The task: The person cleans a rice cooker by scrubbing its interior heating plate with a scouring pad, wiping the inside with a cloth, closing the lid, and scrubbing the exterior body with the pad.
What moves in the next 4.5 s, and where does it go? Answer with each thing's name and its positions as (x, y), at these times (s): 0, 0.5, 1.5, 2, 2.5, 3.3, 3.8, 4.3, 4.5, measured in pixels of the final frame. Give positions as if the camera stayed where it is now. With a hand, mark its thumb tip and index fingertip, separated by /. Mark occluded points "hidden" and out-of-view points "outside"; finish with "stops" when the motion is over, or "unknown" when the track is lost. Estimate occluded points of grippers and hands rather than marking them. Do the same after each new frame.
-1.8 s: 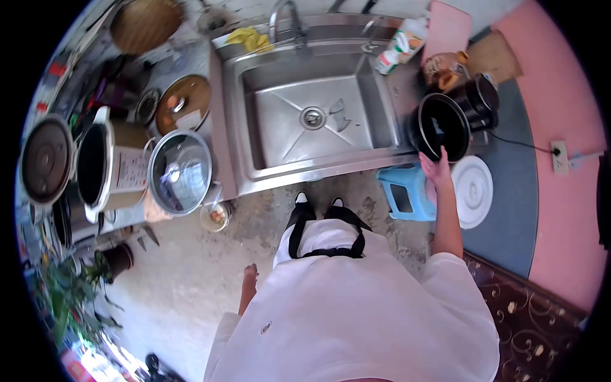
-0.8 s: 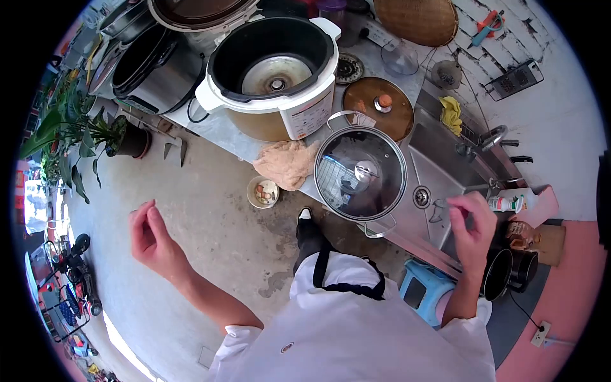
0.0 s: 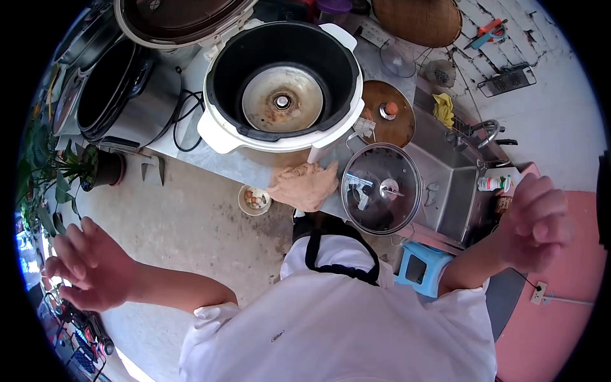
gray mesh scouring pad: (432, 194) (432, 194) (432, 194) (432, 194) (432, 194) (432, 191) (433, 182) (441, 153) (441, 151)
left hand: (67, 299)/(59, 277) (273, 309)/(270, 312) (253, 307)/(252, 308) (240, 277)/(236, 273) (252, 295)/(251, 296) (282, 295)/(278, 295) (428, 215)/(424, 217) (449, 159)/(445, 148) (447, 158)/(445, 147)
right hand: (544, 248)/(533, 222) (403, 302)/(404, 302) (445, 176)/(444, 171) (404, 200)/(400, 198) (420, 219)/(419, 217) (435, 195)/(439, 196) (436, 187)/(437, 187) (462, 154)/(463, 142) (463, 160)/(462, 151)

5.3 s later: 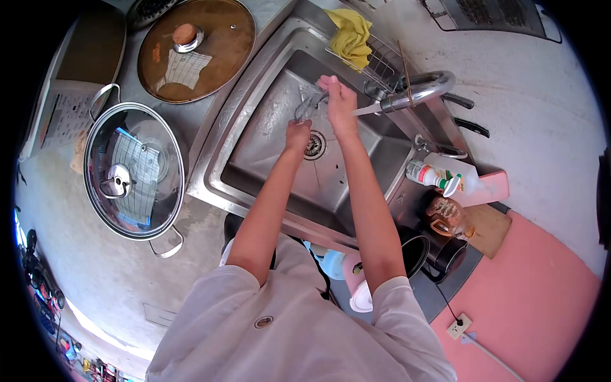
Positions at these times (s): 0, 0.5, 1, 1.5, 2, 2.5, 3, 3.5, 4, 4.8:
gray mesh scouring pad: (309, 103) (329, 107) (338, 118) hidden hidden hidden (306, 188) hidden hidden (62, 81)
left hand: (310, 119)/(300, 118) (323, 98)/(334, 92) (332, 111)/(341, 116) (334, 164)/(340, 138) (228, 243)/(227, 224) (142, 312)/(139, 313) (76, 272)/(70, 268) unknown
right hand: (333, 76)/(324, 78) (338, 95)/(327, 100) (364, 119)/(361, 115) (343, 150)/(326, 141) (307, 141)/(310, 147) (288, 163)/(294, 162) (288, 217)/(306, 209) unknown

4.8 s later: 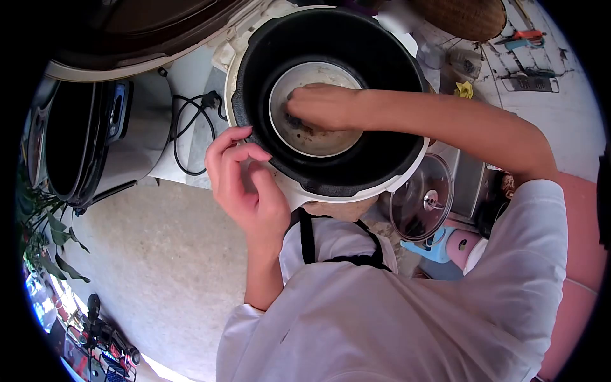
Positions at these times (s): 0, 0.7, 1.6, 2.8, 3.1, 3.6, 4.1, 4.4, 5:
gray mesh scouring pad: (295, 115) (285, 93) (281, 127) (293, 142) (291, 137) (305, 136) (282, 117) (348, 132) (314, 117)
right hand: (308, 118)/(303, 112) (306, 103)/(296, 94) (299, 129)/(297, 122) (307, 138)/(304, 134) (307, 137)/(304, 132) (325, 140)/(319, 136) (301, 125)/(295, 117) (362, 132)/(358, 124) (348, 94)/(347, 91)

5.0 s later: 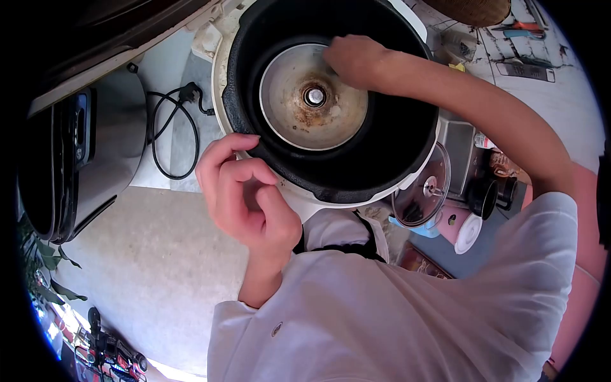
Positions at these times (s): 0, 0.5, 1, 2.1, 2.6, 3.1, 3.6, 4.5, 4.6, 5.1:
gray mesh scouring pad: (310, 105) (274, 93) (343, 118) hidden (295, 121) (336, 84) (286, 108) (293, 120) (308, 126) (305, 123)
right hand: (347, 80)/(345, 75) (292, 99)/(288, 93) (349, 114)/(344, 107) (351, 86)/(344, 81) (309, 122)/(298, 116) (346, 90)/(341, 86) (300, 108)/(295, 100) (313, 126)/(308, 117) (324, 129)/(321, 121) (318, 124)/(313, 117)

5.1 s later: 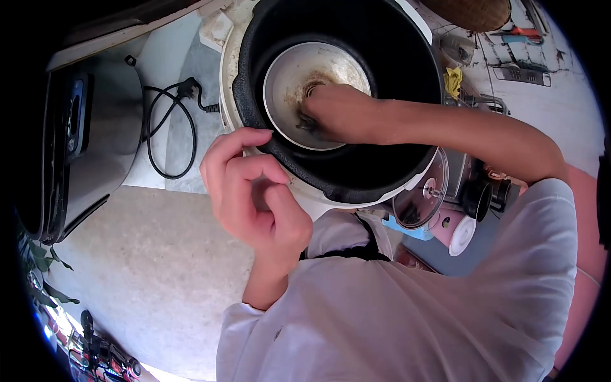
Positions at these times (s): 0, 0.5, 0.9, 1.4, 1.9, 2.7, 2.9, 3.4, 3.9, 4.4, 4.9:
gray mesh scouring pad: (308, 122) (310, 124) (334, 129) (445, 93) (458, 214) (469, 281) (424, 352) (297, 359) (203, 326) (214, 255) (311, 191)
peach cloth: hidden hidden hidden hidden hidden (367, 203) (367, 203) (348, 186) (433, 263) (304, 60) (287, 94)
left hand: (269, 182)/(278, 170) (273, 185)/(281, 173) (268, 183)/(276, 171) (278, 202)/(291, 180) (446, 209)/(443, 180) (479, 308)/(488, 301) (430, 376)/outside (288, 380)/(273, 379) (185, 338)/(165, 326) (199, 257)/(174, 244) (313, 198)/(311, 200)
right hand: (322, 123)/(317, 116) (329, 128)/(323, 119) (339, 129)/(336, 121) (442, 91)/(444, 83) (466, 225)/(476, 209) (462, 209)/(464, 201) (468, 212)/(470, 203) (330, 203)/(330, 189) (488, 269)/(477, 241) (306, 96)/(297, 61) (299, 117)/(277, 85)

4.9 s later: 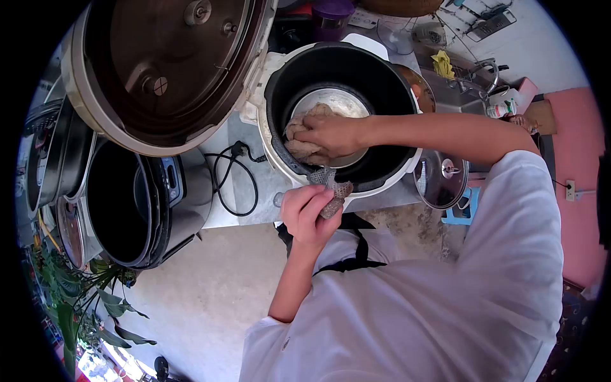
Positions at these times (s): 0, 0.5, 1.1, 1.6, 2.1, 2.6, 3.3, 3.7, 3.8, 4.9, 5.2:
gray mesh scouring pad: (329, 189) (329, 187) (325, 188) (325, 187) (325, 186) (323, 187) (321, 188) (322, 188) (321, 186) (250, 270) (338, 281)
peach cloth: (307, 136) (351, 133) (329, 113) (306, 125) (335, 140) (331, 126) (322, 113) (332, 119) (335, 122) (513, 222) (451, 214)
left hand: (335, 195)/(327, 192) (327, 197)/(322, 190) (320, 199)/(319, 187) (321, 198)/(315, 184) (323, 194)/(316, 181) (318, 195)/(312, 180) (317, 192)/(309, 179) (319, 189)/(313, 176) (320, 189)/(313, 176) (243, 267)/(238, 259) (327, 279)/(317, 272)
right hand: (320, 148)/(298, 132) (362, 140)/(339, 127) (344, 116)/(329, 107) (320, 133)/(301, 118) (332, 165)/(310, 153) (356, 133)/(345, 126) (346, 116)/(327, 105) (342, 134)/(318, 121) (347, 138)/(321, 130) (527, 231)/(527, 215) (468, 222)/(455, 194)

